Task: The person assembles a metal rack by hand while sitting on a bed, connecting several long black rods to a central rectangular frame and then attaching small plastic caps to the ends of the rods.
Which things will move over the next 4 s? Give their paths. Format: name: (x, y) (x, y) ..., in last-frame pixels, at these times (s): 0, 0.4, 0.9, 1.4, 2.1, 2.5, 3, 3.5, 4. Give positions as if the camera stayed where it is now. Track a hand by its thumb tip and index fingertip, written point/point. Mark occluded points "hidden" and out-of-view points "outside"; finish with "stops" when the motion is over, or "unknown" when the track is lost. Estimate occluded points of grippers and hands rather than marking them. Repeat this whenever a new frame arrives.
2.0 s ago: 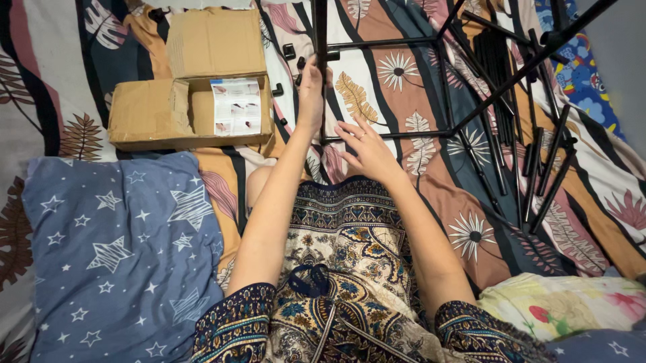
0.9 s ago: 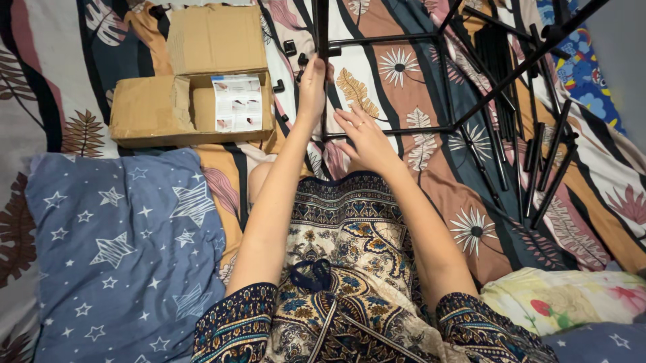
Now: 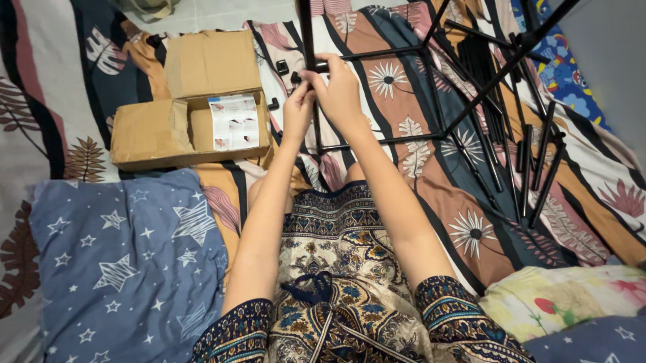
black metal rack frame: (399, 77) (409, 58) (425, 21) outside (462, 14) (476, 6) outside (461, 3) outside
left hand: (312, 91)/(311, 77) (349, 96)/(333, 74) outside outside (622, 37)/outside outside outside outside outside/(418, 8)
right hand: (304, 72)/(318, 56) (481, 69)/(480, 58) outside outside outside outside outside outside outside

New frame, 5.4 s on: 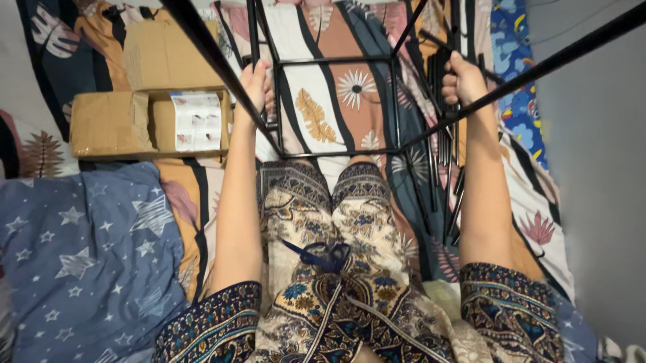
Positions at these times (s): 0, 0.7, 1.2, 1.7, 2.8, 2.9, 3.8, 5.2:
black metal rack frame: (343, 91) (343, 103) (344, 102) (344, 101) (342, 105) (344, 104) (328, 107) (333, 109)
left hand: (260, 63)/(268, 69) (228, 107)/(244, 74) (261, 117)/(274, 124) (262, 120)/(269, 127) (263, 125)/(268, 131) (262, 125)/(266, 127) (263, 126)/(265, 133) (261, 127)/(269, 138)
right hand: (455, 53)/(450, 71) (481, 102)/(463, 78) (458, 108)/(452, 116) (459, 110)/(454, 116) (462, 112)/(456, 120) (468, 115)/(462, 122) (387, 124)/(388, 121) (394, 154)/(430, 137)

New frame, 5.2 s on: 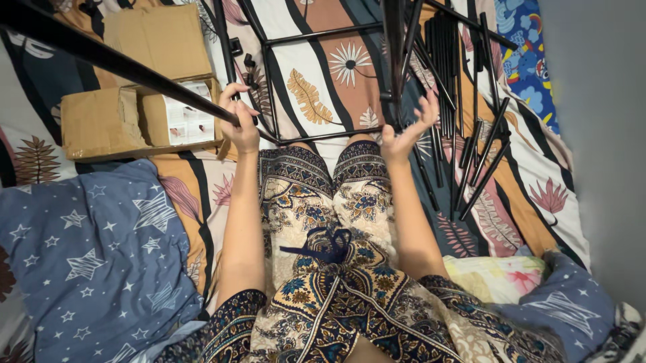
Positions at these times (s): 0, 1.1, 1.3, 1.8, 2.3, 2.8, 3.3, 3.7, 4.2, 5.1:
black metal rack frame: (318, 76) (352, 75) (357, 74) (356, 76) (345, 77) (343, 85) (318, 85) (299, 72) (262, 95) (264, 100)
left hand: (241, 105)/(252, 115) (243, 106)/(253, 114) (246, 106)/(255, 115) (248, 106)/(256, 116) (253, 108)/(262, 118) (243, 111)/(239, 103) (335, 171)/(318, 156) (312, 133)/(326, 141) (296, 137)/(311, 149) (298, 138)/(306, 158)
right hand: (388, 121)/(426, 98) (494, 72)/(509, 35) (517, 74)/(527, 34) (510, 69)/(519, 33) (458, 75)/(460, 58) (456, 95)/(451, 93) (449, 22)/(448, 41) (395, 7)/(396, 23) (349, 58)/(354, 68) (331, 101)/(350, 89)

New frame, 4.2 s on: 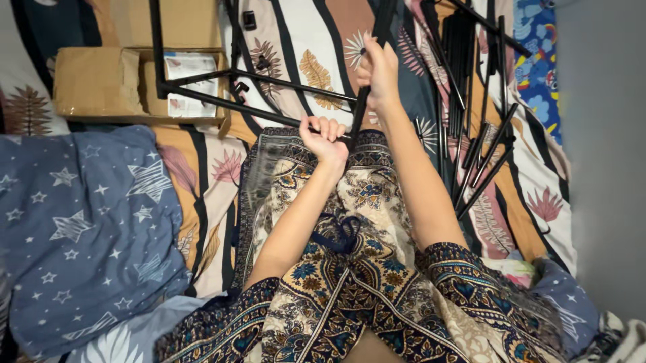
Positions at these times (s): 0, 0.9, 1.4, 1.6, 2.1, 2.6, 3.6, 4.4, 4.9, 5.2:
black metal rack frame: (273, 66) (274, 70) (237, 57) (226, 62) (276, 64) (344, 71) (314, 95) (316, 98) (349, 84) (355, 78)
left hand: (302, 115)/(315, 130) (304, 117)/(309, 139) (240, 110)/(243, 103) (199, 106)/(197, 104) (170, 98)/(177, 96) (254, 113)/(253, 105) (235, 185)/(218, 111) (259, 204)/(241, 136) (221, 94)/(201, 71) (188, 21)/(213, 18)
right hand: (369, 39)/(373, 50) (345, 81)/(367, 71) outside outside (260, 7)/outside (346, 102)/(360, 88) (311, 177)/(332, 151) (315, 205)/(338, 181) (314, 190)/(313, 168) (307, 188)/(306, 166)

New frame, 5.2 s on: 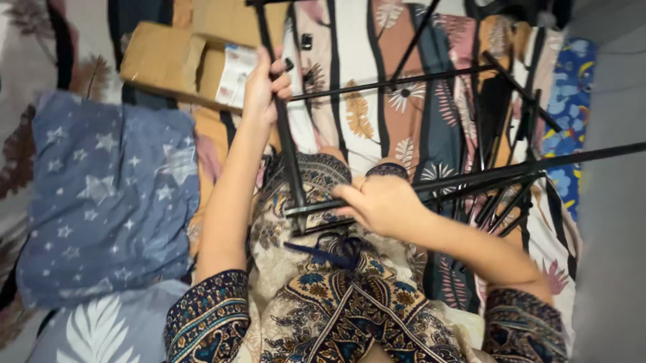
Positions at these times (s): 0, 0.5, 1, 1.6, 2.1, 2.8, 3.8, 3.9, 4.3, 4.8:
black metal rack frame: (399, 126) (393, 123) (396, 126) (391, 59) (383, 68) (382, 113) (389, 88) (371, 93) (345, 84) (384, 72)
left hand: (262, 50)/(282, 51) (243, 44)/(258, 49) (240, 94)/(256, 100) (246, 86)/(263, 66) (280, 101)/(312, 48) (284, 208)/(310, 158) (316, 133)/(291, 125) (298, 145)/(273, 137) (183, 143)/(182, 144) (254, 75)/(273, 69)
right hand: (337, 215)/(340, 194) (344, 229)/(340, 206) (307, 211)/(315, 196) (312, 64)/(343, 49) (353, 139)/(374, 127) (349, 220)/(370, 197) (412, 155)/(429, 159) (418, 148)/(414, 149) (510, 92)/(523, 76) (555, 78)/(558, 54)

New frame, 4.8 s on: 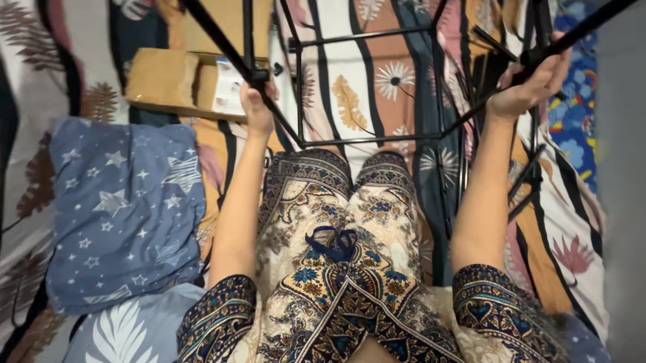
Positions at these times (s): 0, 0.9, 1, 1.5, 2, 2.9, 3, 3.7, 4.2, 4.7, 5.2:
black metal rack frame: (378, 76) (392, 66) (393, 71) (392, 75) (391, 77) (380, 77) (380, 78) (381, 81) (400, 77) (426, 85) (423, 105)
left hand: (249, 95)/(267, 86) (289, 102)/(276, 61) (305, 99)/(283, 61) (316, 98)/(309, 92) (316, 104)/(292, 75) (312, 106)/(300, 89) (312, 106)/(299, 89) (294, 113)/(283, 100) (321, 103)/(308, 73) (304, 112)/(282, 96) (319, 135)/(339, 126)
right hand: (560, 62)/(561, 36) (511, 106)/(535, 79) (502, 109)/(516, 88) (482, 110)/(498, 107) (484, 110)/(523, 91) (451, 117)/(487, 102) (452, 117)/(487, 102) (489, 124)/(519, 111) (424, 147)/(456, 135) (380, 103)/(375, 119) (478, 79)/(470, 97)

